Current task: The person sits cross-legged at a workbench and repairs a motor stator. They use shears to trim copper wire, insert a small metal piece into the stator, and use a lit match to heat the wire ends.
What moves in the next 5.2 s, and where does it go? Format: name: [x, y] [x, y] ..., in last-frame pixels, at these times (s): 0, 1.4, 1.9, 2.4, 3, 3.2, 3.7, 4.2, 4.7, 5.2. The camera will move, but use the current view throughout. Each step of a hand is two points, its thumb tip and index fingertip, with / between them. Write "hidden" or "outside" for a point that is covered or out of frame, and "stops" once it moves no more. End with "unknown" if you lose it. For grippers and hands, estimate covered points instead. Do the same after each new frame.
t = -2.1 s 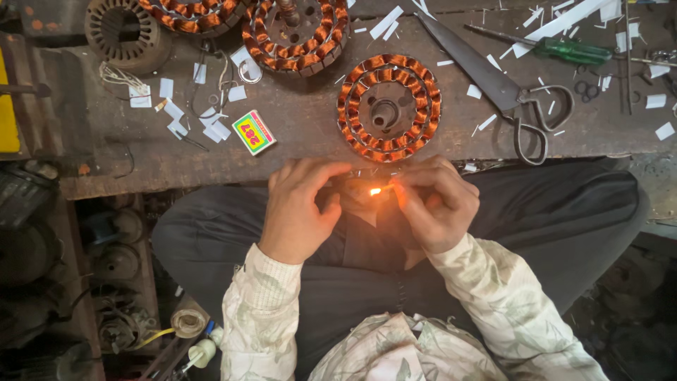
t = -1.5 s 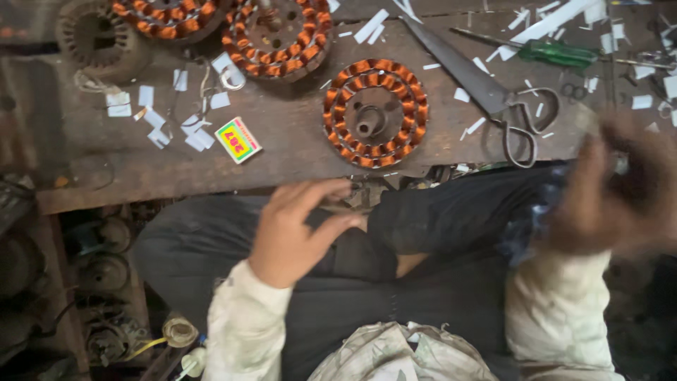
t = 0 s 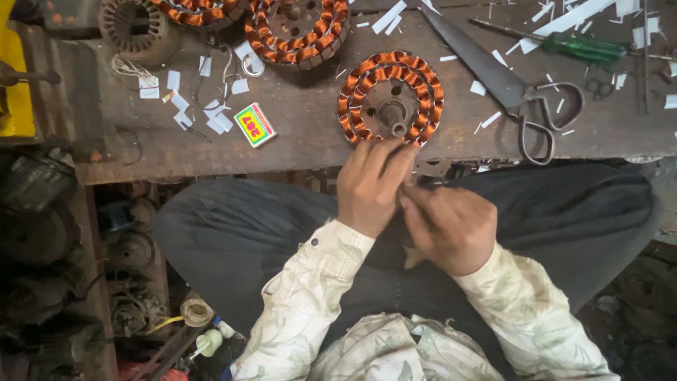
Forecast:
small flat metal piece: hidden hidden hidden hidden hidden hidden [402, 176] [415, 170] [427, 165] hidden
left hand: [408, 164]/[412, 141] [374, 153]/[374, 142] [382, 156]/[377, 151] [378, 157]/[377, 155] [375, 158]/[376, 155] [377, 157]/[377, 156] [390, 185]/[388, 175] [401, 178]/[427, 149] [410, 161]/[422, 146] [404, 156]/[418, 141]
right hand: [409, 202]/[411, 190] [413, 146]/[411, 132] [399, 162]/[395, 145] [412, 140]/[412, 125] [408, 140]/[408, 128] [397, 158]/[393, 145] [413, 169]/[406, 162] [420, 185]/[410, 173] [440, 164]/[435, 159] [421, 170]/[427, 161]

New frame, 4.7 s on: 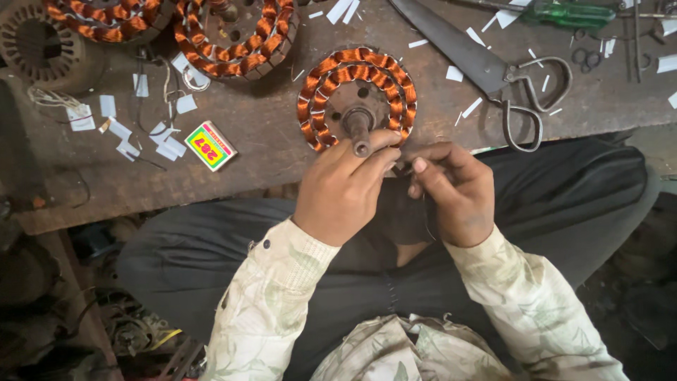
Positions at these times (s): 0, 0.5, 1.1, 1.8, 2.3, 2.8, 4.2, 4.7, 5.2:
right hand: [419, 164]/[413, 159] [398, 178]/[402, 168] [398, 170]/[403, 159] [403, 181]/[406, 172] [400, 175]/[403, 167] [410, 167]/[414, 157] [411, 171]/[415, 162] [412, 175]/[419, 165] [415, 176]/[420, 168]

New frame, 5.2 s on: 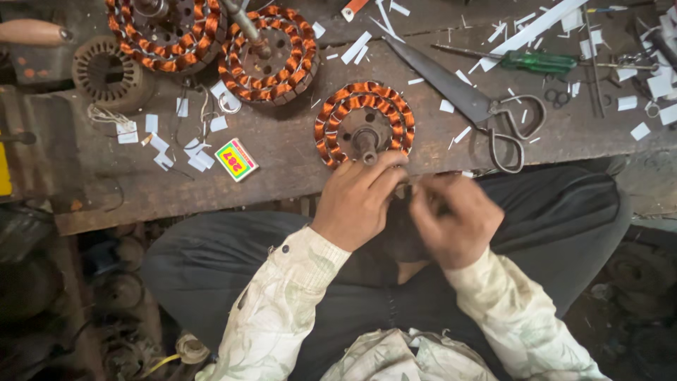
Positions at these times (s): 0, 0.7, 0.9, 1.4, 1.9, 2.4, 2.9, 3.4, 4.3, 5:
large metal shears: [479, 109] [479, 109] [479, 109] [479, 109] [479, 109] [479, 109] [479, 109] [479, 109] [483, 109] [519, 237]
left hand: [389, 191]/[399, 176] [388, 191]/[400, 175] [391, 179]/[400, 158] [392, 184]/[400, 164] [381, 180]/[389, 161] [384, 182]/[394, 169] [383, 183]/[396, 169] [389, 183]/[398, 168] [396, 218]/[400, 212] [393, 221]/[395, 218]
right hand: [416, 189]/[421, 181] [414, 198]/[418, 189] [427, 189]/[433, 182] [421, 193]/[426, 174] [418, 182]/[419, 178] [398, 199]/[404, 189] [413, 176]/[422, 170] [403, 200]/[408, 188] [500, 144]/[511, 120] [560, 255]/[545, 222]

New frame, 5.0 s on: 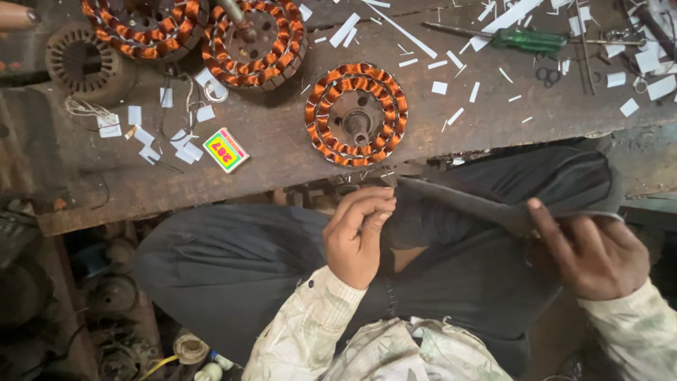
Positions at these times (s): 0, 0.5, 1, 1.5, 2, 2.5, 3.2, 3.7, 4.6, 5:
large metal shears: [512, 217] [500, 215] [571, 161] [590, 190] [585, 221] [529, 199] [430, 199] [415, 200] [421, 194] [410, 201]
left hand: [386, 206]/[387, 203] [388, 209]/[392, 210] [226, 155]/[218, 120] [255, 163]/[245, 154] [381, 168]/[365, 141] [355, 166]/[367, 146] [354, 176]/[372, 150] [353, 180]/[372, 149] [369, 202]/[383, 154] [378, 201]/[379, 147]
right hand: [551, 234]/[537, 202] [541, 226]/[518, 197] [560, 251]/[568, 182] [570, 275]/[565, 217] [585, 262]/[577, 196] [523, 204]/[525, 199] [452, 211]/[452, 192] [447, 223]/[441, 200] [451, 215]/[445, 192] [452, 227]/[444, 203]

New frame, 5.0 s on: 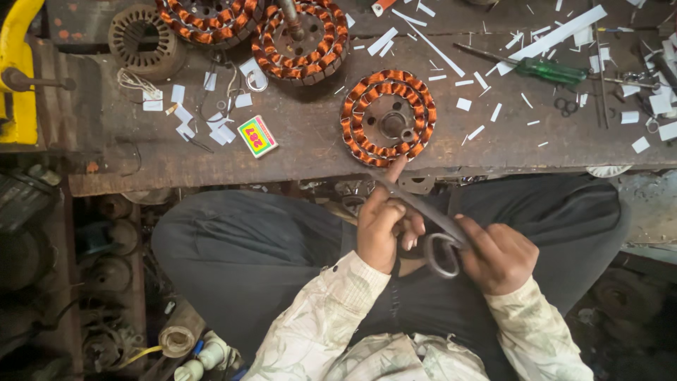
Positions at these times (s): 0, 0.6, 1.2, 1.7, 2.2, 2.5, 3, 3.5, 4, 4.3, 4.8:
large metal shears: [428, 212] [439, 206] [637, 218] [479, 267] [615, 281] [675, 260] [671, 260] [661, 263] [592, 227] [576, 226] [578, 228]
left hand: [397, 208]/[402, 159] [399, 211]/[397, 160] [394, 205]/[412, 181] [489, 307]/[495, 228] [565, 237]/[570, 191] [614, 174]/[636, 152] [662, 127]/[659, 123] [664, 135]/[669, 123] [500, 177]/[515, 166] [542, 131]/[578, 97] outside
right hand: [465, 242]/[461, 217] [471, 237]/[468, 213] [606, 230]/[590, 228] [471, 273]/[481, 252] [568, 300]/[621, 266] [617, 292]/[643, 263] [614, 290]/[642, 259] [597, 289]/[629, 265] [540, 259]/[584, 239] [532, 251]/[580, 233] [532, 252]/[579, 238]

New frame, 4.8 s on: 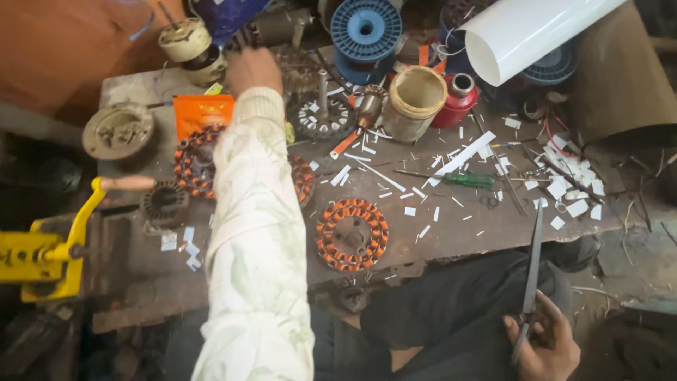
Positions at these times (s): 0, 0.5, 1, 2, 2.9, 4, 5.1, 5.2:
large metal shears: [531, 288] [498, 293] [329, 326] [415, 242] [407, 238] stops
copper-wound motor stator: [351, 235] [351, 235] [351, 235] [351, 235] [351, 235] [351, 235] [349, 263] [348, 264]
long thin brown sleeve tube: [243, 38] [260, 94] [287, 182] [266, 250] stops
left hand: [260, 57]/[259, 62] [266, 135]/[258, 132] [267, 232]/[255, 229] [320, 315]/[306, 306] [360, 317]/[349, 302] [372, 298]/[366, 291] [361, 298]/[370, 266] [366, 293]/[365, 266]
right hand: [505, 321]/[539, 297] [485, 337]/[503, 297] [358, 371]/[321, 338] [426, 264]/[431, 241] [406, 315]/[407, 306] [401, 310]/[400, 299] [396, 299]/[393, 291] [397, 299]/[394, 292]

